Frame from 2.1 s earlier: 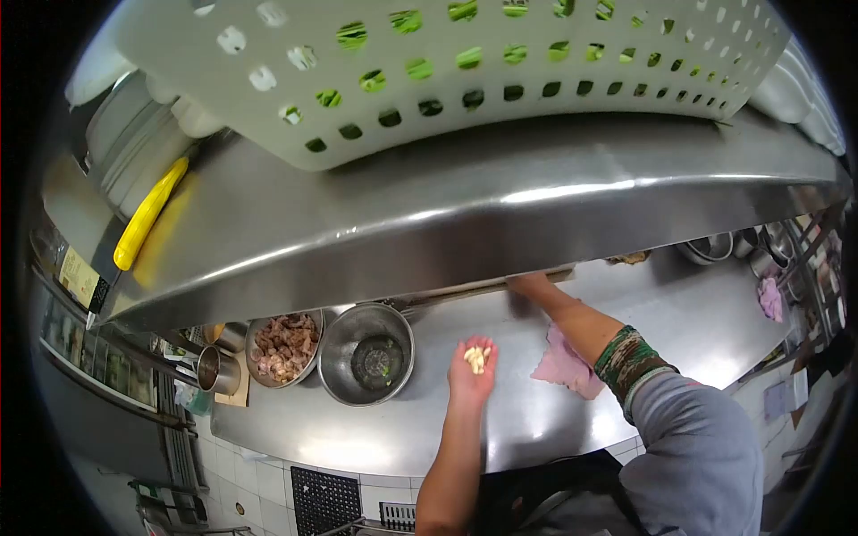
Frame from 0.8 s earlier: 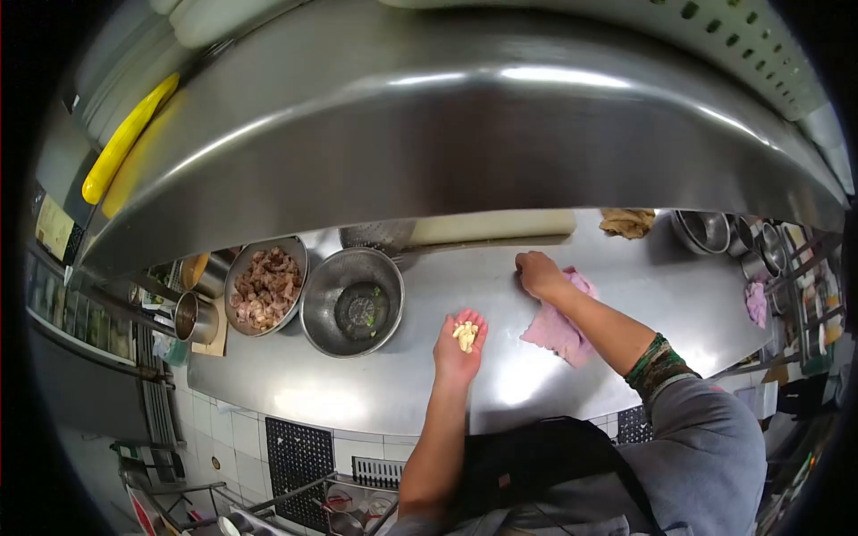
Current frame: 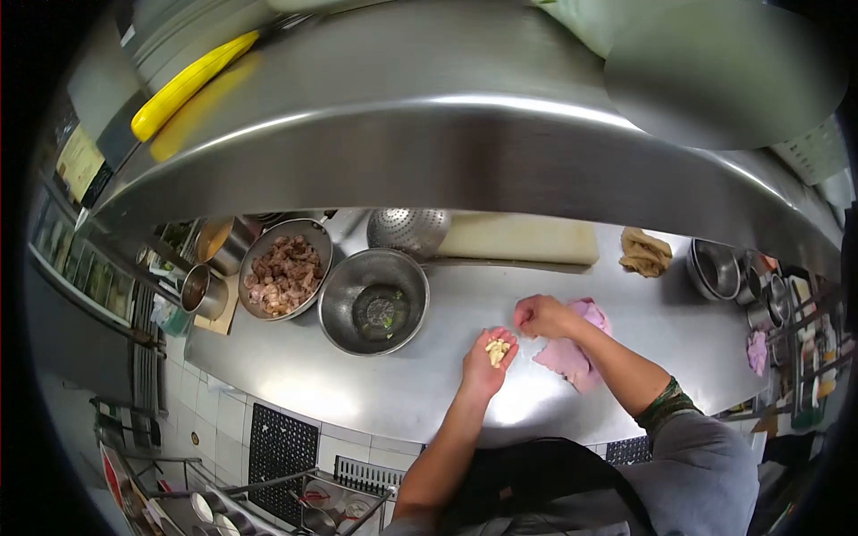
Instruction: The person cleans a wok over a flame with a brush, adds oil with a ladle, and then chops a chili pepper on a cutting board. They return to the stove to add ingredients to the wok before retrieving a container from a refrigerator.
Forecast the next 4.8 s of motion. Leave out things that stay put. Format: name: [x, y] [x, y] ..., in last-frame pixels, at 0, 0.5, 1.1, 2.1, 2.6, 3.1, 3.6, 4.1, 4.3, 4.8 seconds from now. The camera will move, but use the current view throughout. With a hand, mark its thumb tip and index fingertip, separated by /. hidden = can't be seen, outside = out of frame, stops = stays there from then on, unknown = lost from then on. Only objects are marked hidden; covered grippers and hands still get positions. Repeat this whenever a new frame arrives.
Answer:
handful of garlic pieces: [497, 352] [447, 394] [470, 382] [235, 498] [235, 526] [187, 513] [200, 528] [196, 517] [166, 499] [161, 508]
perforated steel skimmer: [409, 230] [409, 230] [409, 230] [309, 195] [110, 356] [101, 396] hidden hidden outside outside
left hand: [487, 332]/[502, 332] [434, 373]/[448, 371] [465, 372]/[469, 365] [194, 494]/[199, 496] [198, 530]/[200, 528] [157, 512]/[156, 505] outside/[175, 532] [186, 533]/[179, 527] [159, 516]/[154, 511] [152, 521]/[148, 518]
right hand: [525, 324]/[524, 324] [511, 318]/[511, 310] [480, 326]/[477, 323] [412, 209]/[424, 200] [173, 382]/[183, 378] [133, 401]/[136, 396] [134, 504]/[136, 507] outside outside outside

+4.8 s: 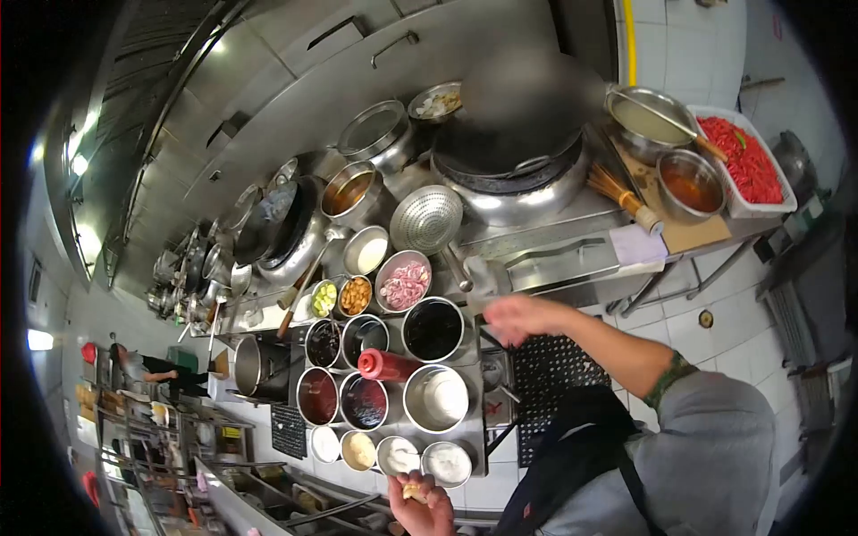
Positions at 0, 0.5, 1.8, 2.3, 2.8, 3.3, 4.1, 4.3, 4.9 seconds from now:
handful of garlic pieces: [414, 490] [426, 266] [429, 228] [429, 228] [429, 228] hidden hidden hidden hidden
left hand: [393, 474]/[401, 476] [415, 238]/[426, 236] [412, 225]/[400, 212] outside outside outside [248, 533]/outside [247, 530]/outside [190, 459]/[188, 463]
right hand: [495, 322]/[489, 319] [575, 292]/[567, 296] [569, 313]/[569, 317] [585, 441]/[580, 440] outside [227, 520]/[223, 516] [248, 448]/[250, 444] [236, 434]/[238, 430] [191, 419]/[193, 417]

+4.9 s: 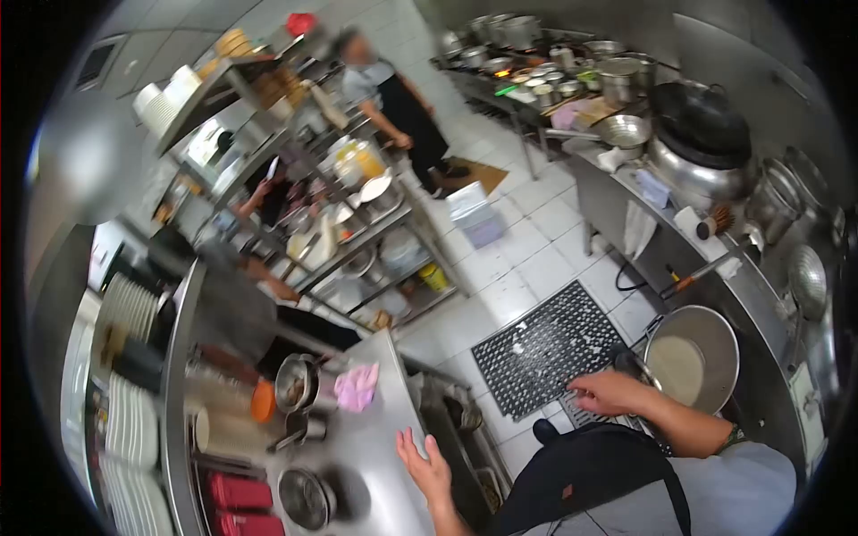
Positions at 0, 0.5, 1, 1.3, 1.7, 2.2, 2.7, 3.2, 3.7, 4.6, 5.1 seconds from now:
steel bowl of chopped shallots: hidden hidden hidden hidden [299, 228] [296, 221] [361, 116] [489, 92] [522, 121] [621, 343] outside
left hand: [430, 439]/[409, 430] [440, 186]/[428, 173] [367, 134]/[359, 134] [313, 142]/[311, 148] [296, 223]/[297, 231] [296, 218]/[297, 219] [345, 112]/[346, 113] [473, 90]/[472, 92] [515, 111]/[515, 111] [632, 302]/[633, 300] [668, 533]/[671, 528]
right hand: [579, 404]/[573, 389] [572, 293]/[572, 285] [536, 194]/[536, 192] [520, 181]/[522, 180] [504, 162]/[507, 163] [495, 156]/[498, 156] [443, 110]/[441, 108] [493, 101]/[490, 95] [522, 114]/[524, 114] [611, 369]/[624, 385] outside

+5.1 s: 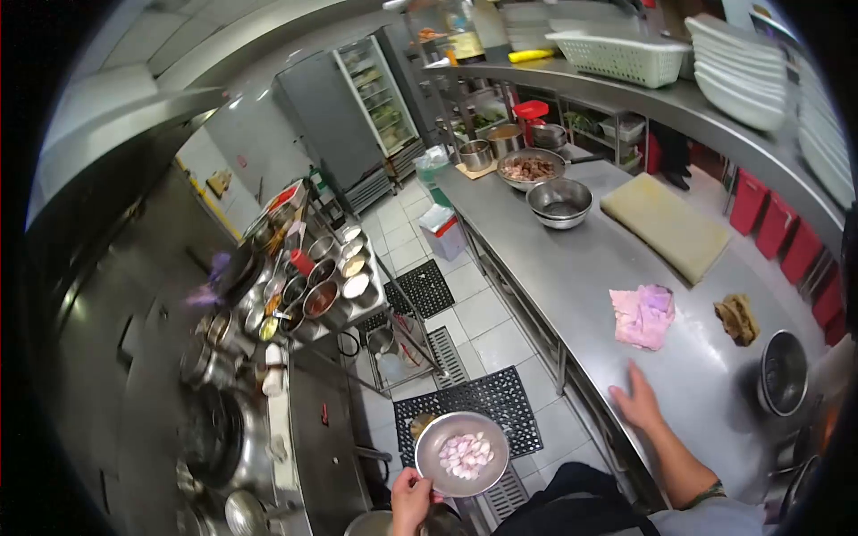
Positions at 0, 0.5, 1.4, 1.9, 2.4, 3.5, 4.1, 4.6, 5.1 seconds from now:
steel bowl of chopped shallots: [461, 453] [418, 311] [482, 190] stops
white paper towel: [438, 63] [438, 63] [438, 63] [456, 60] [431, 109] [413, 118] [409, 88] [406, 63] [406, 63]
left hand: [429, 478]/[426, 480] [390, 339]/[391, 340] [455, 184]/[452, 186] [449, 57]/[453, 55] [413, 114]/[425, 109] [390, 134]/[390, 130] unknown
right hand: [607, 395]/[628, 365] [494, 267]/[509, 242] [456, 188]/[460, 187] [429, 172]/[435, 171] [406, 113]/[421, 102] [404, 107]/[410, 109] unknown

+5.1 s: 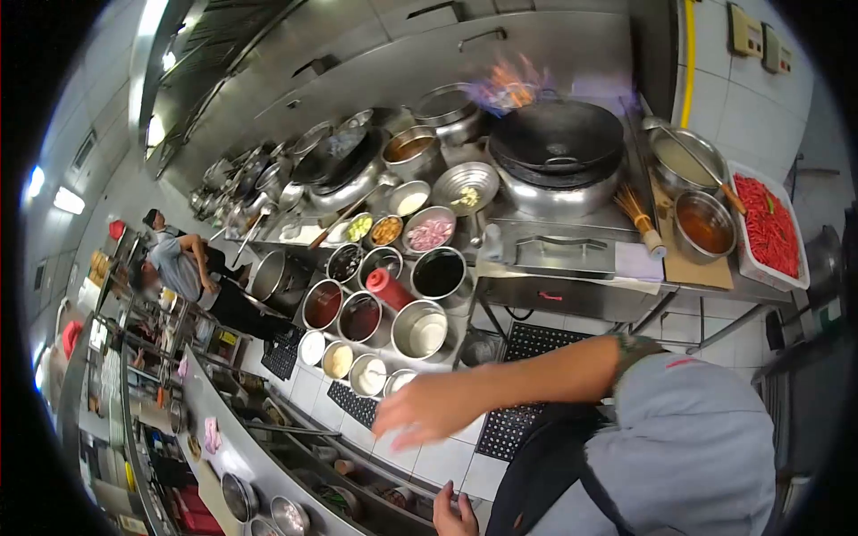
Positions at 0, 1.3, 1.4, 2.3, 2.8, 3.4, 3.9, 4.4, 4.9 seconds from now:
bamboo wok brush: [641, 222] [628, 80] [586, 83] [569, 111] [557, 131] [590, 86] [614, 71] [604, 102] [560, 138]
large black wok: [556, 137] [540, 136] [540, 135] [522, 142] [552, 137] stops
left hand: [463, 498]/[453, 488] [566, 162]/[557, 164] [563, 162]/[554, 163] [538, 195]/[537, 201] [539, 277]/[536, 278] [577, 297]/[568, 288] [568, 294]/[563, 287] [557, 278]/[563, 282] [556, 281]/[565, 282]
right hand: [405, 447]/[383, 432] [616, 74]/[623, 73] [587, 95]/[591, 90] [542, 164]/[541, 162] [571, 124]/[567, 123] [594, 106]/[598, 96] [614, 90]/[620, 84] [615, 107]/[617, 99] [577, 134]/[577, 137]

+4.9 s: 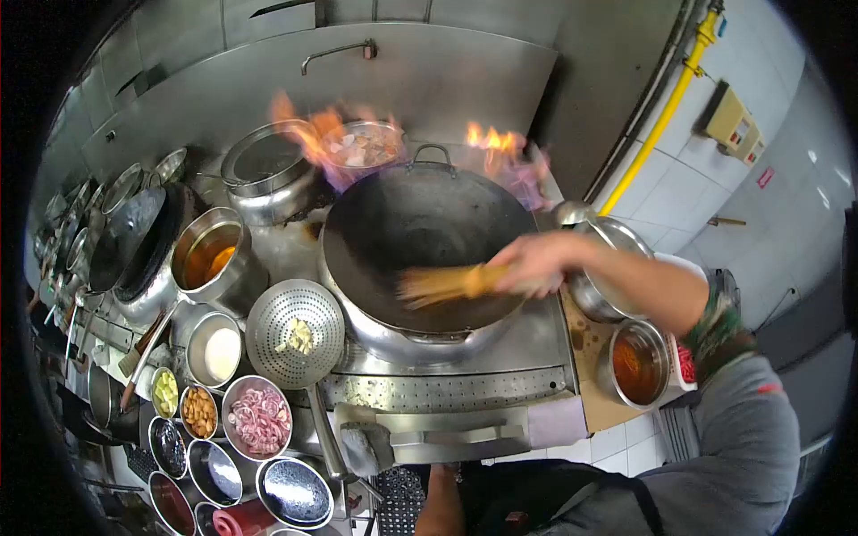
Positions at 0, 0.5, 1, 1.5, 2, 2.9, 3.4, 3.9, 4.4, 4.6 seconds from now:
bamboo wok brush: [463, 281] [580, 345] [544, 379] stops
steel ladle with wooden handle: [601, 234] [601, 234] [601, 234] [649, 276] [652, 268] [329, 202] [219, 280] [234, 266] [502, 229] [562, 227]
left hand: [436, 426]/[445, 420] [439, 424]/[447, 416] [438, 426]/[445, 419] [438, 430]/[445, 422] [440, 432]/[448, 429] [448, 433]/[452, 430] [440, 430]/[445, 421] [438, 465]/[440, 463] [423, 510]/[415, 506] [426, 495]/[420, 494]
right hand: [500, 285]/[491, 276] [601, 386]/[598, 362] [605, 385]/[606, 346] [662, 318]/[666, 301] [661, 306]/[662, 300] [479, 321]/[450, 298] [264, 315]/[268, 307] [291, 292]/[278, 297] [518, 288]/[502, 273] [565, 303]/[555, 278]

